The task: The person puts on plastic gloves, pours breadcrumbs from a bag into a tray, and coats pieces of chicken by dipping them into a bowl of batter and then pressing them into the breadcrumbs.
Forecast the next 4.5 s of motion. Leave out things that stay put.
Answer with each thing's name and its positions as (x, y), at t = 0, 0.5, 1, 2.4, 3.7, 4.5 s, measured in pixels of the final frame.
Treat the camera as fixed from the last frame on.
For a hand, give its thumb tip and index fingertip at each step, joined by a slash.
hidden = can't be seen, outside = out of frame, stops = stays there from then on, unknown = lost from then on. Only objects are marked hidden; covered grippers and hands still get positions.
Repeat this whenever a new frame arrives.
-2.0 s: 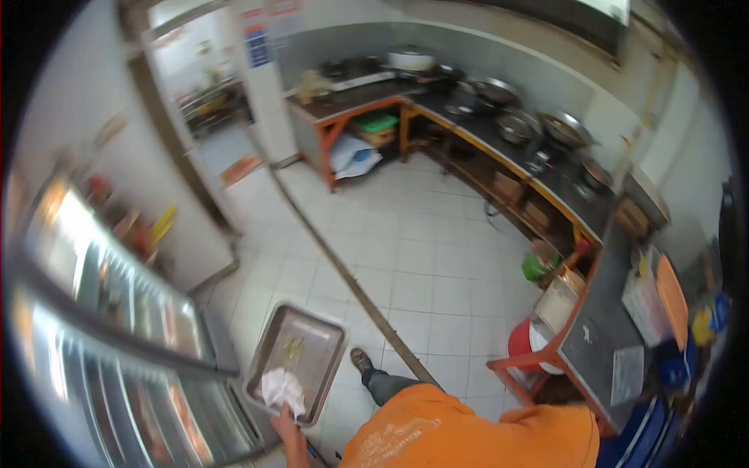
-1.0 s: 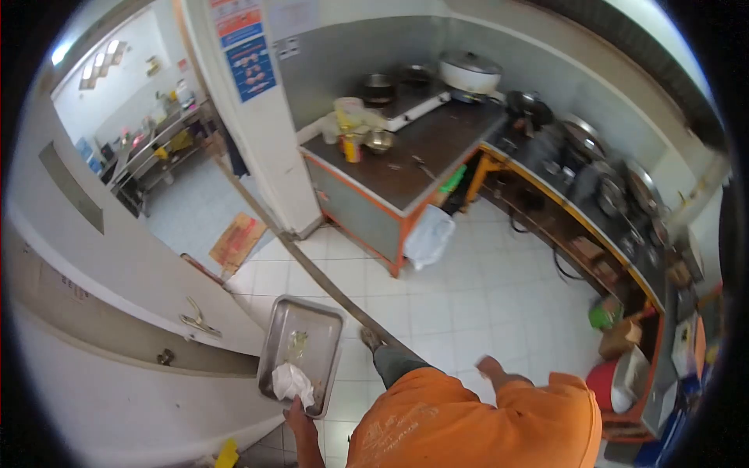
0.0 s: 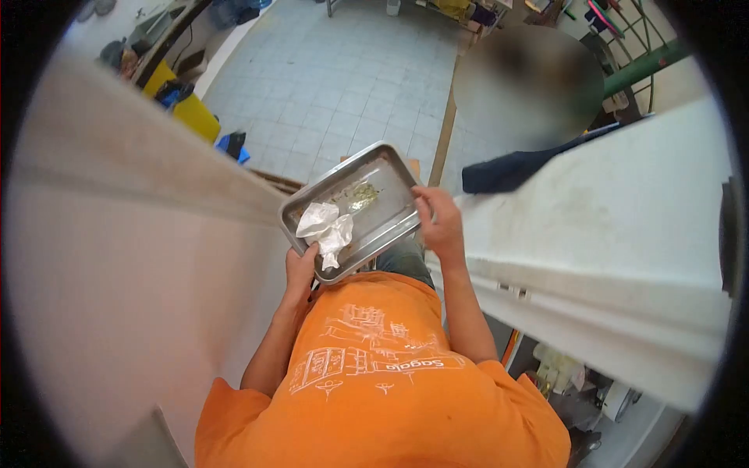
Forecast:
rectangular metal tray: (353, 212) (355, 92) (269, 68) outside outside hidden
crumpled white paper towel: (325, 232) (324, 95) outside hidden hidden hidden
left hand: (319, 246)/(319, 238) (320, 116)/(325, 118) (264, 96)/(268, 100) outside outside outside
right hand: (425, 200)/(427, 188) (338, 104)/(325, 90) outside outside outside outside

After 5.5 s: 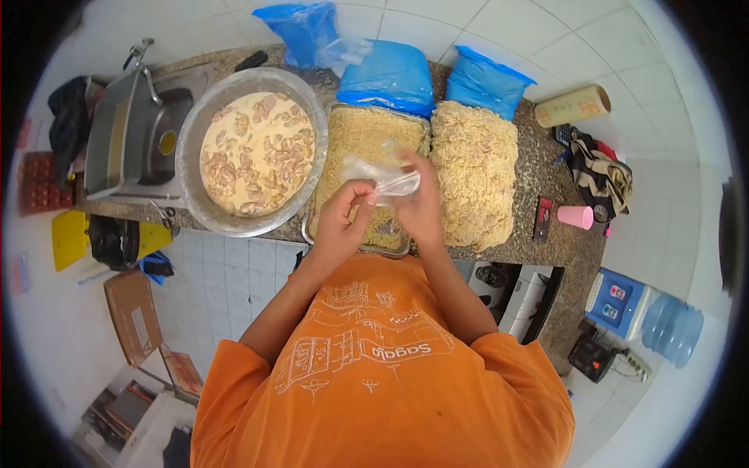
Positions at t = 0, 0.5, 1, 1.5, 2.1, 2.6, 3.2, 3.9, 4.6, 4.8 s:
clear plastic glove: (380, 178) (378, 211) (383, 212) (421, 180) (441, 190) (412, 229) (408, 200) (400, 240) (390, 249) (375, 252)
clear plastic glove: (346, 53) (346, 53) (346, 53) (346, 53) (346, 53) (347, 52) (396, 130) (348, 228) (347, 189) (328, 189)
left hand: (364, 191)/(368, 188) (361, 199)/(379, 202) (352, 199)/(363, 188) (406, 231)/(412, 225) (409, 253)/(412, 250) (338, 49)/(328, 44) (395, 173)/(395, 159) (334, 202)/(352, 203) (300, 206)/(338, 162) (323, 194)/(325, 162)
right hand: (398, 185)/(398, 167) (399, 213)/(386, 190) (426, 219)/(370, 190) (456, 180)/(424, 147) (484, 168)/(455, 139) (385, 221)/(394, 192) (397, 163)/(402, 150) (360, 224)/(347, 201) (360, 226)/(365, 221) (345, 236)/(342, 234)

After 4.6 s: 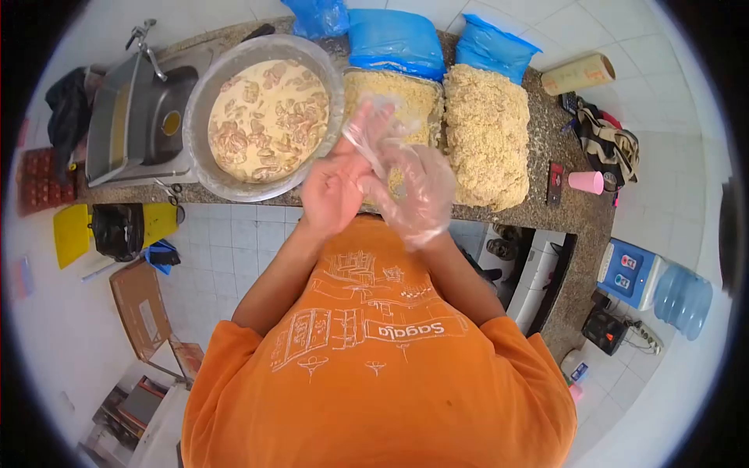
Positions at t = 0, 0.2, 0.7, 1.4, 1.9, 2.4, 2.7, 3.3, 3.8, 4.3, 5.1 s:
clear plastic glove: (419, 194) (404, 197) (409, 185) (418, 187) (408, 195) (397, 192) (387, 197) (372, 205) (404, 150) (375, 186) (112, 260)
clear plastic glove: (377, 126) (358, 131) (358, 124) (362, 122) (355, 130) (352, 127) (348, 132) (333, 118) (357, 133) (298, 223) (98, 289)
left hand: (331, 138)/(367, 100) (350, 136)/(350, 108) (323, 121)/(367, 111) (381, 160)/(379, 111) (319, 110)/(361, 109) (305, 116)/(361, 99) (295, 119)/(368, 95) (274, 113)/(329, 52) (355, 120)/(370, 95) (311, 188)/(307, 165) (108, 280)/(101, 275)
right hand: (390, 166)/(397, 159) (375, 176)/(373, 172) (377, 167)/(376, 164) (375, 163)/(378, 155) (362, 177)/(365, 158) (357, 175)/(362, 170) (349, 181)/(352, 181) (328, 204)/(338, 201) (369, 135)/(371, 129) (326, 179)/(317, 175) (108, 264)/(105, 263)

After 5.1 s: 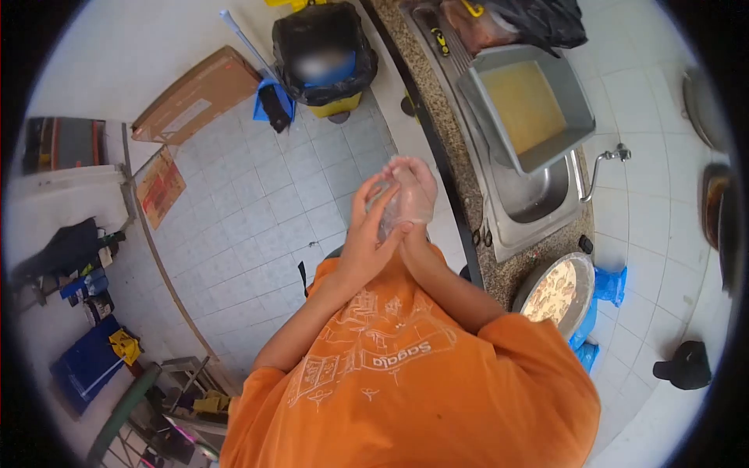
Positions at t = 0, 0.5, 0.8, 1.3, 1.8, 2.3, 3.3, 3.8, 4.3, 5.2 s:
clear plastic glove: (413, 192) (284, 57) (320, 59) hidden hidden hidden hidden hidden hidden hidden
clear plastic glove: hidden hidden hidden hidden hidden hidden (397, 398) (412, 428) (503, 440) (519, 447)
left hand: (406, 223)/(397, 189) (296, 51)/(296, 50) (304, 53)/(308, 44) (203, 151)/(204, 153) (281, 254)/(285, 239) (368, 351)/(370, 336) (397, 402)/(399, 400) (418, 430)/(418, 424) (489, 444)/(488, 443) (513, 446)/(514, 443)
right hand: (397, 176)/(396, 166) (319, 39)/(315, 28) (364, 137)/(372, 137) (279, 264)/(272, 268) (252, 351)/(253, 350) (336, 386)/(338, 383) (470, 411)/(474, 402) (477, 420)/(477, 411) (513, 440)/(510, 442) (518, 452)/(521, 453)

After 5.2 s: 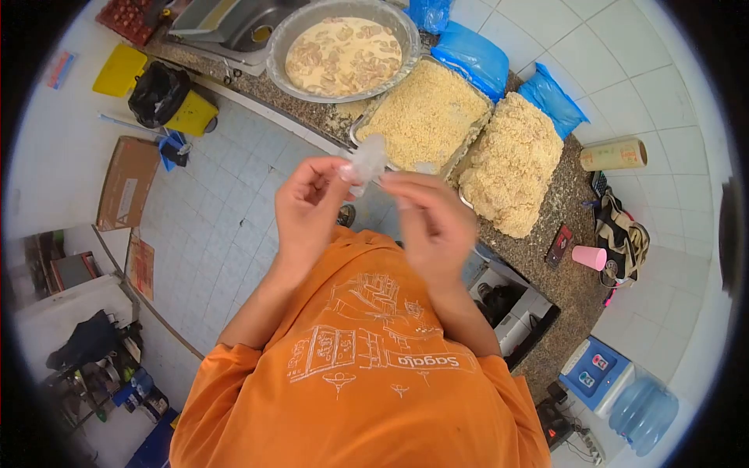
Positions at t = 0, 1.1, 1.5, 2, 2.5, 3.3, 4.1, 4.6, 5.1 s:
clear plastic glove: (366, 164) (389, 126) (395, 127) (401, 132) (376, 141) (408, 147) (425, 145) (375, 155) (334, 200)
left hand: (347, 173)/(348, 166) (346, 188)/(352, 184) (382, 193)/(380, 175) (379, 175)/(380, 167) (385, 180)/(390, 167) (395, 190)/(401, 178) (407, 203)/(412, 198) (352, 142)/(355, 142) (326, 197)/(324, 186)
right hand: (405, 189)/(395, 175) (413, 128)/(406, 95) (397, 140)/(412, 95) (422, 139)/(414, 107) (384, 182)/(384, 152) (439, 145)/(408, 128) (490, 151)/(439, 94) (348, 171)/(352, 125) (346, 198)/(343, 183)

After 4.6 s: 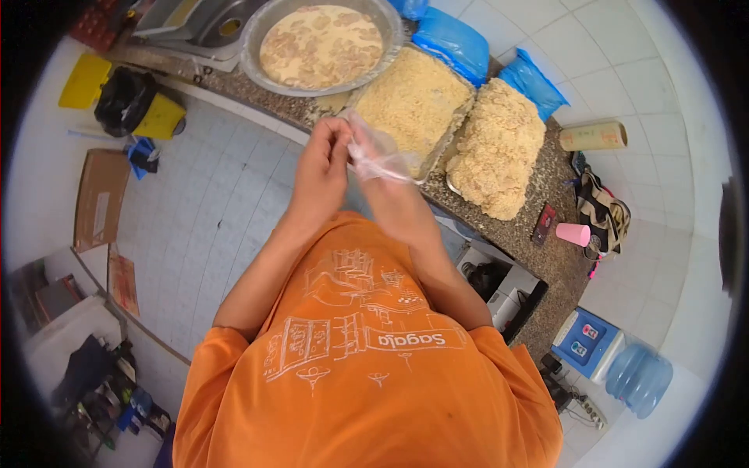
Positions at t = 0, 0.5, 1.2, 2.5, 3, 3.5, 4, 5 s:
clear plastic glove: (379, 154) (330, 200) (113, 98) hidden hidden hidden hidden hidden
clear plastic glove: hidden hidden hidden (141, 189) (192, 168) (193, 182) (184, 237) (187, 266)
left hand: (352, 142)/(355, 141) (322, 198)/(318, 187) (111, 106)/(111, 103) (131, 195)/(137, 203) (163, 194)/(166, 197) (143, 180)/(146, 172) (164, 209)/(153, 184) (181, 261)/(175, 239)
right hand: (352, 174)/(353, 124) (341, 198)/(337, 182) (223, 134)/(231, 131) (196, 184)/(198, 175) (209, 157)/(211, 145) (251, 159)/(249, 153) (196, 236)/(198, 216) (190, 273)/(199, 265)

